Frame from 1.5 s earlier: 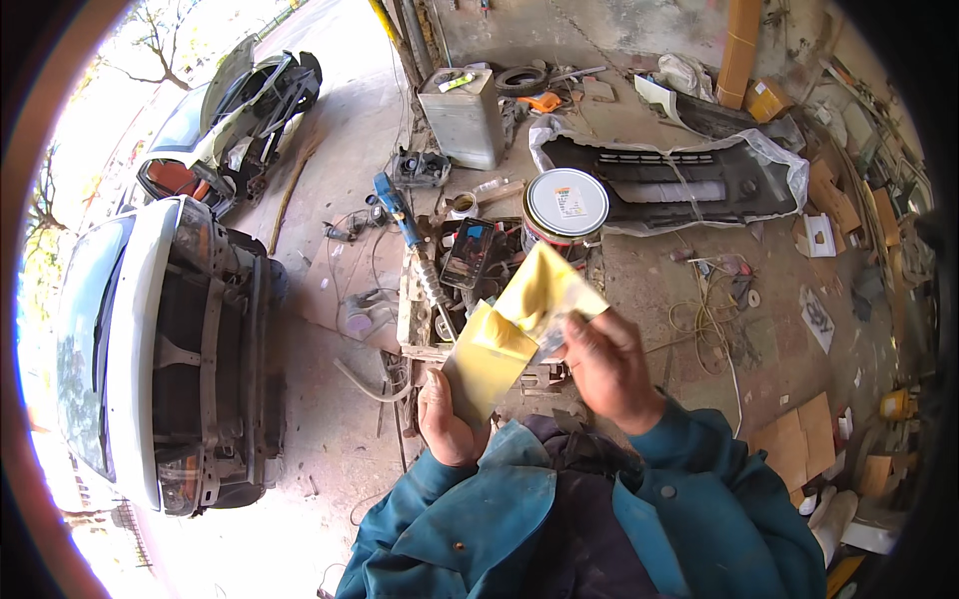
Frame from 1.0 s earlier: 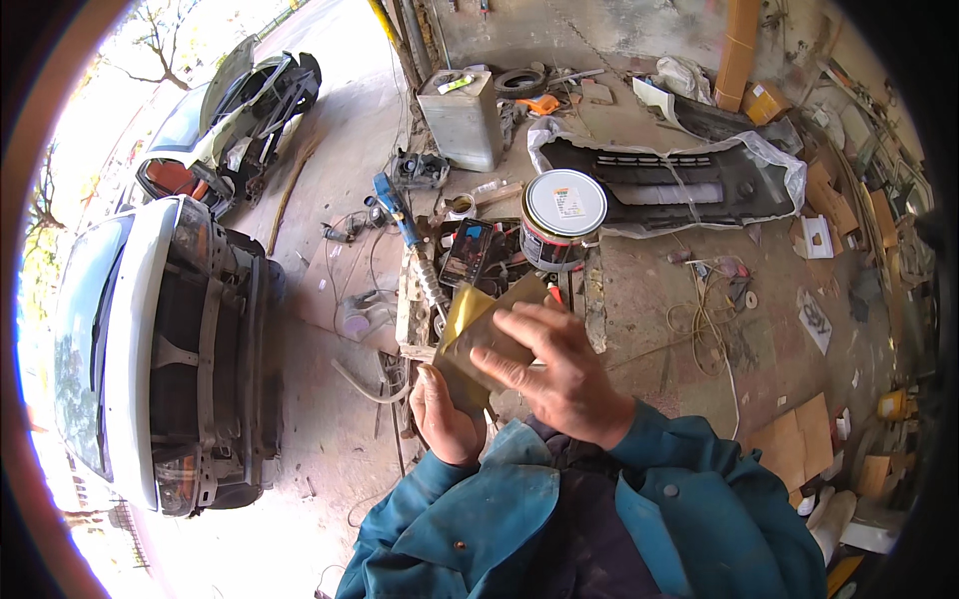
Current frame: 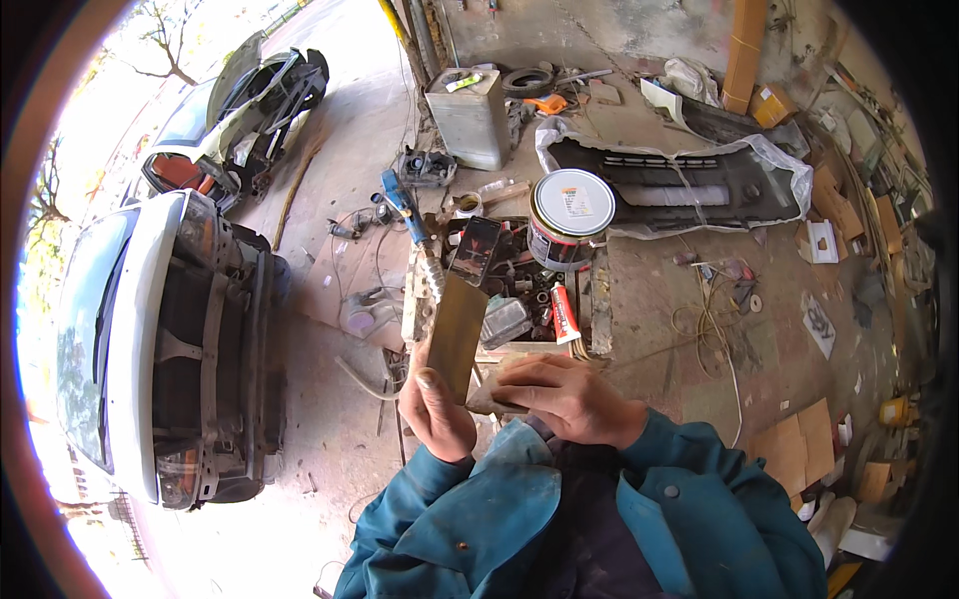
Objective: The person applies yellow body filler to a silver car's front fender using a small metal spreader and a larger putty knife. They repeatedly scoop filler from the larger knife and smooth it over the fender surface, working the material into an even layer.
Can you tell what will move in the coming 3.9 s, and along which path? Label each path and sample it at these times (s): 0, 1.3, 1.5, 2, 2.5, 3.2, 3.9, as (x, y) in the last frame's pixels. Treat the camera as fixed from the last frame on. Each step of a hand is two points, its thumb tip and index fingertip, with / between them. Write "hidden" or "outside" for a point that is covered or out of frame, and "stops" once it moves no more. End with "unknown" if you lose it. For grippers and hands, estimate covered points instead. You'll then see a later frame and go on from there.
large metal putty knife loaded with yellow filler: (454, 337) (476, 382) (490, 372) (475, 362) (463, 358) (491, 377) (484, 403)
small metal spreader: (499, 383) (567, 320) (552, 322) (526, 334) (514, 353) (555, 311) (522, 356)
left hand: (416, 370)/(436, 326) (428, 378)/(462, 357) (440, 375)/(468, 351) (427, 367)/(457, 339) (425, 377)/(452, 361) (428, 388)/(463, 357) (435, 418)/(467, 378)
right hand: (522, 401)/(498, 383) (590, 302)/(577, 314) (569, 333)/(551, 329) (543, 372)/(516, 345) (536, 369)/(512, 347) (567, 339)/(544, 316) (534, 384)/(514, 352)

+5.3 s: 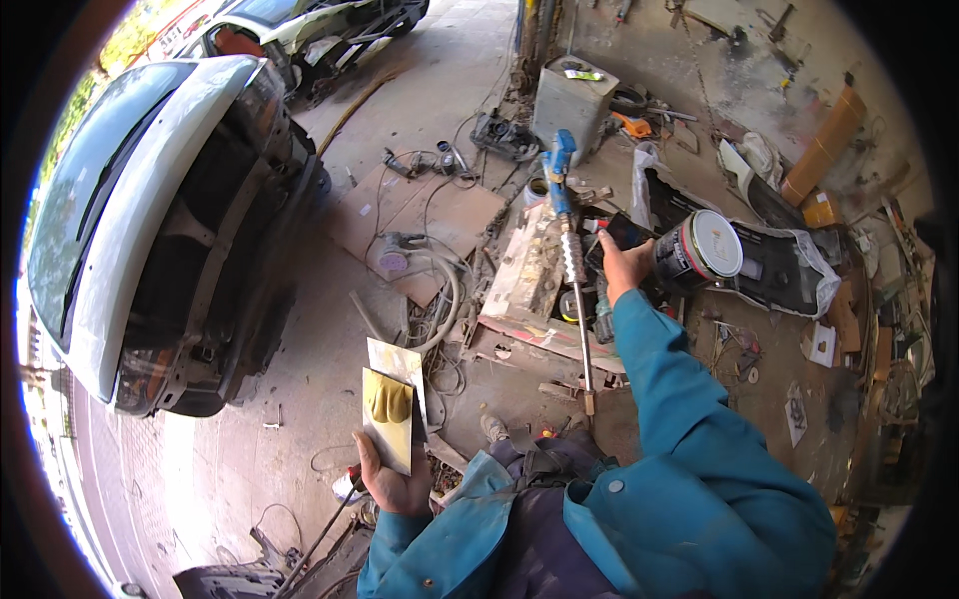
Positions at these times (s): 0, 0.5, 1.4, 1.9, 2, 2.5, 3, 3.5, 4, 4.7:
large metal putty knife loaded with yellow filler: (388, 419) (326, 455) (228, 361) (185, 340) (178, 336) (140, 320) (134, 312) (140, 247) (145, 204) (136, 213)
small metal spreader: (400, 377) (323, 413) (230, 336) (184, 317) (176, 313) (143, 302) (138, 299) (145, 238) (150, 196) (140, 203)
black smartphone: (619, 240) (624, 235) (660, 220) (336, 125) (284, 133) (143, 167) (124, 179) stops
left hand: (352, 436)/(375, 404) (298, 474)/(311, 438) (210, 375)/(216, 348) (174, 354)/(176, 334) (166, 351)/(168, 332) (125, 337)/(134, 318) (121, 326)/(126, 311) (125, 257)/(134, 245) (130, 212)/(140, 200) (126, 219)/(134, 206)
right hand: (601, 231)/(655, 236) (597, 238)/(652, 234) (638, 221)/(686, 226) (331, 151)/(355, 100) (283, 158)/(296, 109) (146, 182)/(144, 148) (123, 193)/(124, 161) (266, 68)/(283, 58) (249, 94)/(258, 81) (249, 86)/(261, 68)

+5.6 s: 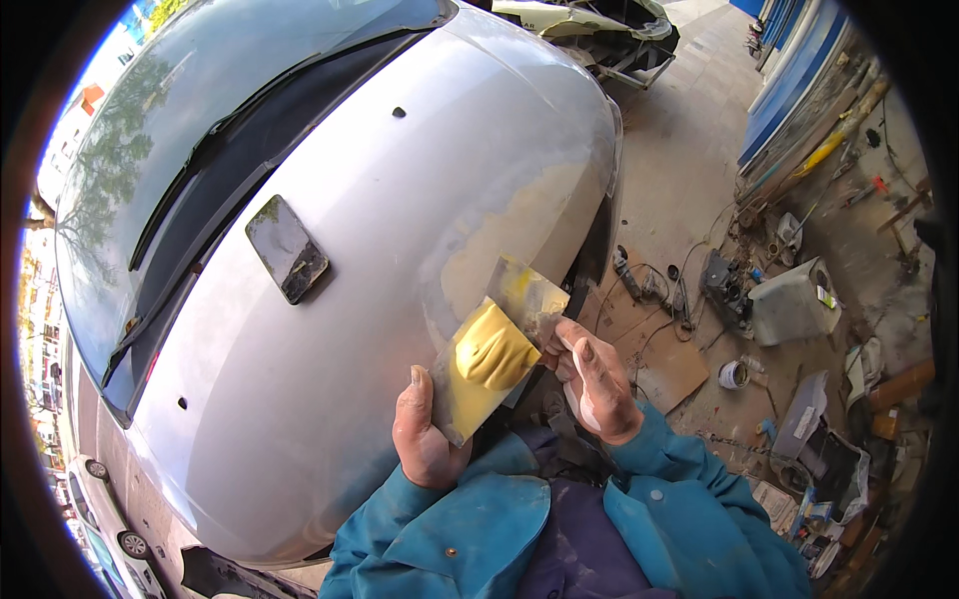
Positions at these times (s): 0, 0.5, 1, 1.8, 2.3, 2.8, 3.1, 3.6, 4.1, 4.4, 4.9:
large metal putty knife loaded with yellow filler: (482, 368) (483, 371) (450, 355) (344, 344) (353, 343) (351, 340) (354, 340) (351, 341) (348, 342) (368, 336) (428, 334)
small metal spreader: (527, 305) (596, 353) (515, 377) (469, 262) (514, 315) (457, 271) (478, 302) (517, 263) (519, 262) (562, 298) (477, 352)
left hand: (403, 372)/(449, 349) (414, 375)/(461, 367) (376, 362)/(425, 356) (287, 382)/(312, 341) (290, 378)/(332, 344) (293, 377)/(323, 334) (293, 376)/(324, 337) (293, 374)/(323, 336) (292, 376)/(321, 336) (303, 364)/(343, 337) (368, 372)/(409, 335)
right hand: (577, 340)/(529, 326) (626, 350)/(608, 338) (528, 400)/(500, 392) (495, 280)/(451, 282) (531, 341)/(494, 338) (479, 292)/(438, 290) (497, 322)/(457, 318) (536, 282)/(499, 276) (536, 280)/(499, 274) (577, 318)/(543, 308) (491, 384)/(453, 372)

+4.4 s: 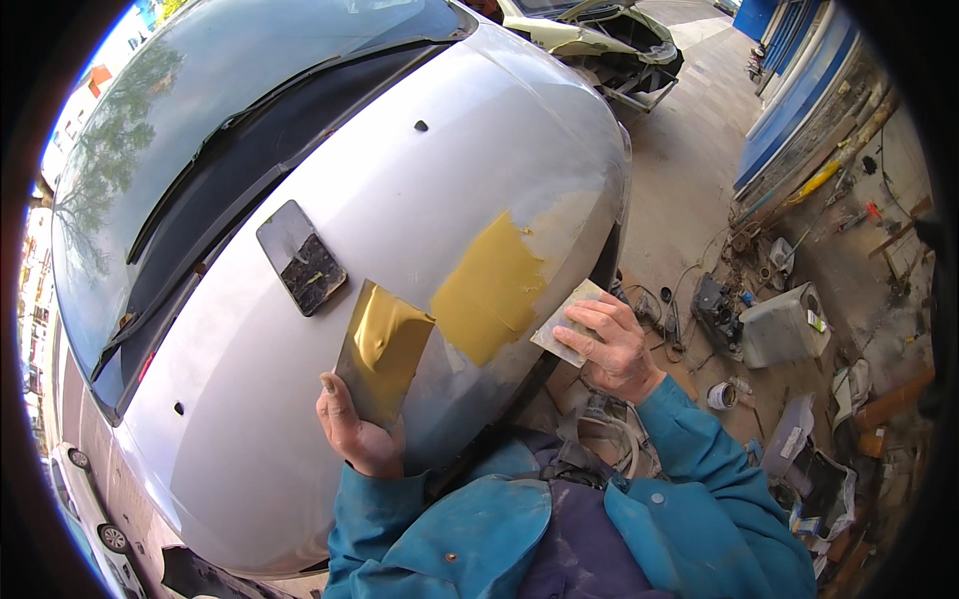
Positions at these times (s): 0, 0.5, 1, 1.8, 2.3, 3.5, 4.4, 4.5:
large metal putty knife loaded with yellow filler: (382, 352) (447, 353) (342, 373) (334, 394) (335, 399) (336, 393) (363, 391) (363, 390)
small metal spreader: (572, 322) (495, 373) (544, 234) (581, 277) (558, 198) (616, 239) (557, 198) (554, 202)
left hand: (315, 378)/(356, 351) (387, 390)/(426, 354) (296, 418)/(315, 391) (290, 439)/(310, 406) (295, 443)/(310, 412) (289, 437)/(317, 411) (303, 429)/(331, 403) (303, 430)/(337, 399)
right hand: (585, 341)/(554, 331) (506, 404)/(472, 392) (564, 248)/(532, 240) (593, 293)/(568, 285) (574, 211)/(546, 200) (626, 250)/(605, 234) (581, 222)/(558, 185) (578, 229)/(554, 190)

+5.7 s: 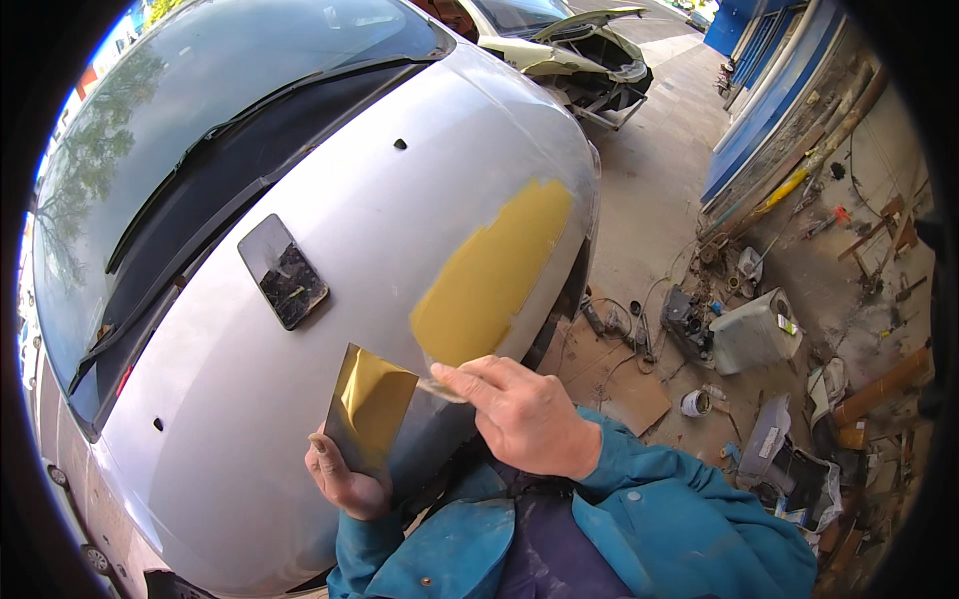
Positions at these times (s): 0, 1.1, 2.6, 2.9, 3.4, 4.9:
large metal putty knife loaded with yellow filler: (369, 409) (482, 354) (336, 431) (333, 428) (335, 428) (421, 399)
small metal spreader: (445, 389) (525, 362) (552, 203) (523, 233) (473, 300) (500, 420)
left hand: (308, 441)/(347, 408) (439, 390)/(454, 358) (264, 449)/(295, 431) (262, 446)/(292, 427) (262, 449)/(292, 429) (348, 395)/(396, 373)
right hand: (485, 398)/(448, 363) (539, 387)/(510, 369) (568, 222)/(550, 194) (541, 258)/(520, 221) (498, 332)/(469, 285) (510, 425)/(494, 391)

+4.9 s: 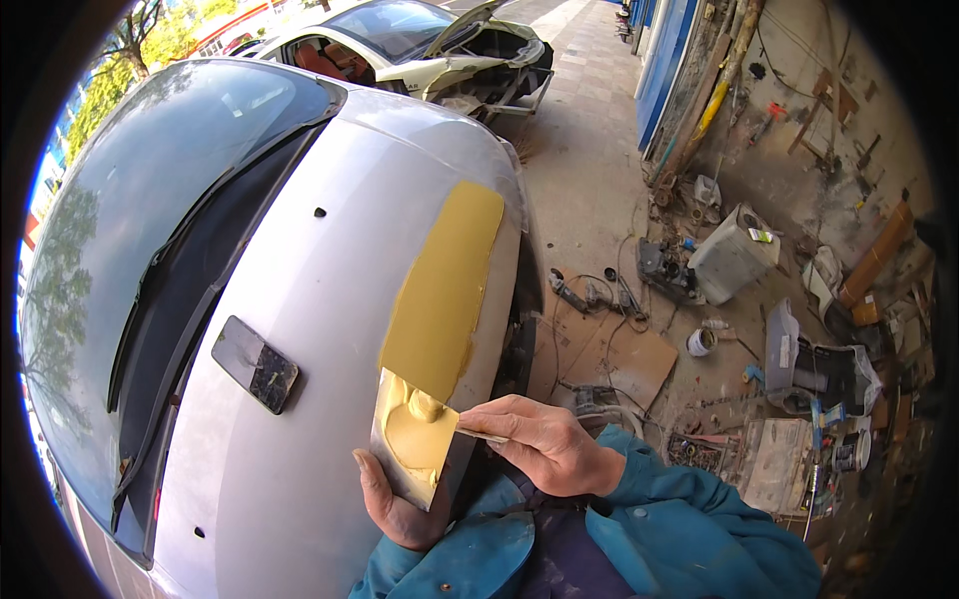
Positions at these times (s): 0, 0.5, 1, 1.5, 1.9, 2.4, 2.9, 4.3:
large metal putty knife loaded with yellow filler: (412, 437) (365, 442) (370, 442) (369, 440) (373, 439) (372, 438) (377, 439) (403, 420)
small metal spreader: (482, 434) (527, 222) (516, 201) (522, 213) (519, 234) (522, 225) (516, 246) (452, 414)
left hand: (346, 455)/(382, 421) (305, 462)/(339, 425) (303, 467)/(341, 428) (308, 458)/(344, 426) (311, 457)/(346, 425) (311, 457)/(343, 424) (314, 455)/(349, 426) (349, 453)/(382, 429)
right hand: (495, 436)/(467, 411) (531, 223)/(528, 211) (522, 208)/(515, 194) (529, 224)/(522, 206) (528, 255)/(514, 221) (534, 239)/(522, 215) (524, 260)/(511, 231) (467, 443)/(428, 429)

